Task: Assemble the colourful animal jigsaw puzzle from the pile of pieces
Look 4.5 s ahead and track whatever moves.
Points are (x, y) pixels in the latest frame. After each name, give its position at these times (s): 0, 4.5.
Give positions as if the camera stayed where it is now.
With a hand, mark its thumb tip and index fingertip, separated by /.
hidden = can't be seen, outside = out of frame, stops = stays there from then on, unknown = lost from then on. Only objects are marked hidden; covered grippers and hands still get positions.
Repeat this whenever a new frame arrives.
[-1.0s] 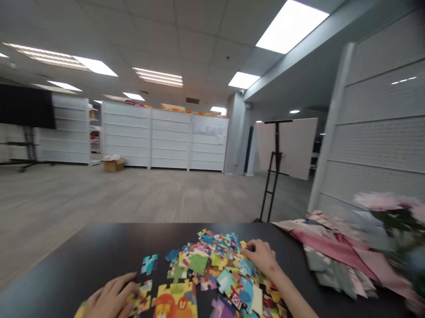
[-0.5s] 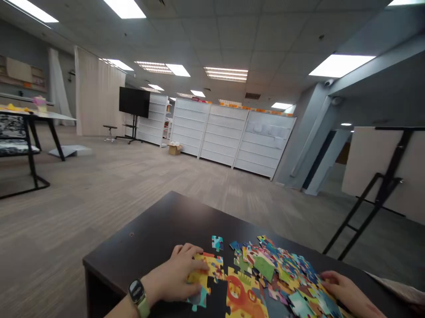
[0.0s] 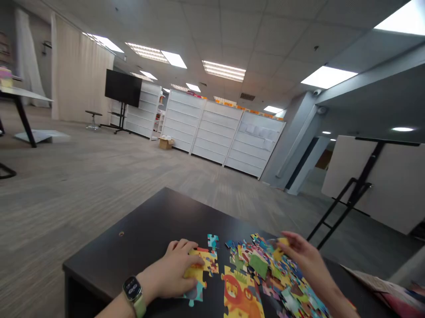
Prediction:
left hand: (193, 286)/(207, 269) (211, 297)/(213, 260)

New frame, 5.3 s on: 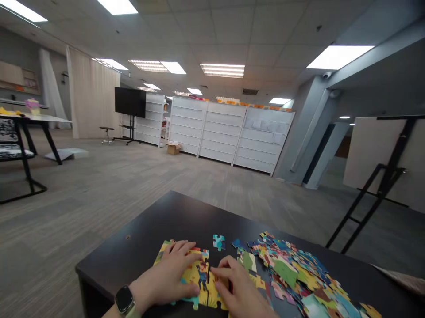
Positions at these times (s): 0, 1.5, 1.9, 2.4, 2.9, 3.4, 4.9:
yellow puzzle piece with small plant marks: (214, 291) (225, 285) stops
green and cream puzzle piece: (247, 261) (247, 261) (247, 261) (249, 264) (258, 258) (253, 262) (258, 269)
orange lion puzzle section: (258, 285) (244, 302) (243, 301) (252, 304) (252, 304) (252, 304) (237, 303)
assembled yellow and blue animal puzzle section: (189, 272) (189, 272) (189, 272) (189, 272) (189, 272) (196, 264) (179, 253)
left hand: (198, 297)/(205, 260) (209, 285)/(209, 257) (209, 285)/(211, 263) (184, 220)/(188, 217) unknown
right hand: (218, 284)/(208, 285) (244, 297)/(234, 279) (241, 293)/(233, 278) (249, 267)/(237, 260) (268, 267)/(250, 255) (262, 267)/(249, 265) (254, 251)/(251, 242)

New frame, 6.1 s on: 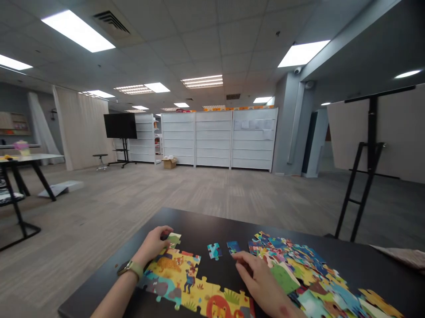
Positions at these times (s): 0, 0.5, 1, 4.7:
left hand: (168, 243)/(172, 233) (185, 294)/(187, 252) unknown
right hand: (238, 264)/(231, 260) (247, 263)/(237, 261) (267, 260)/(250, 247) outside/(354, 316)

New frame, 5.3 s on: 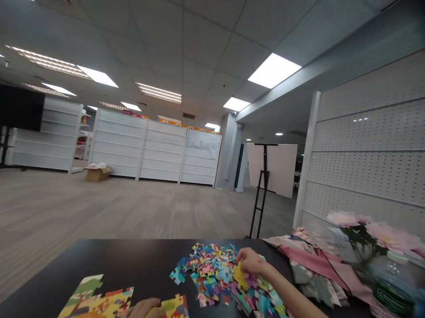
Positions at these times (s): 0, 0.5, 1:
yellow puzzle piece with green bush: (240, 275) (206, 261) outside
right hand: (244, 272)/(238, 264) (209, 262)/(207, 251) outside

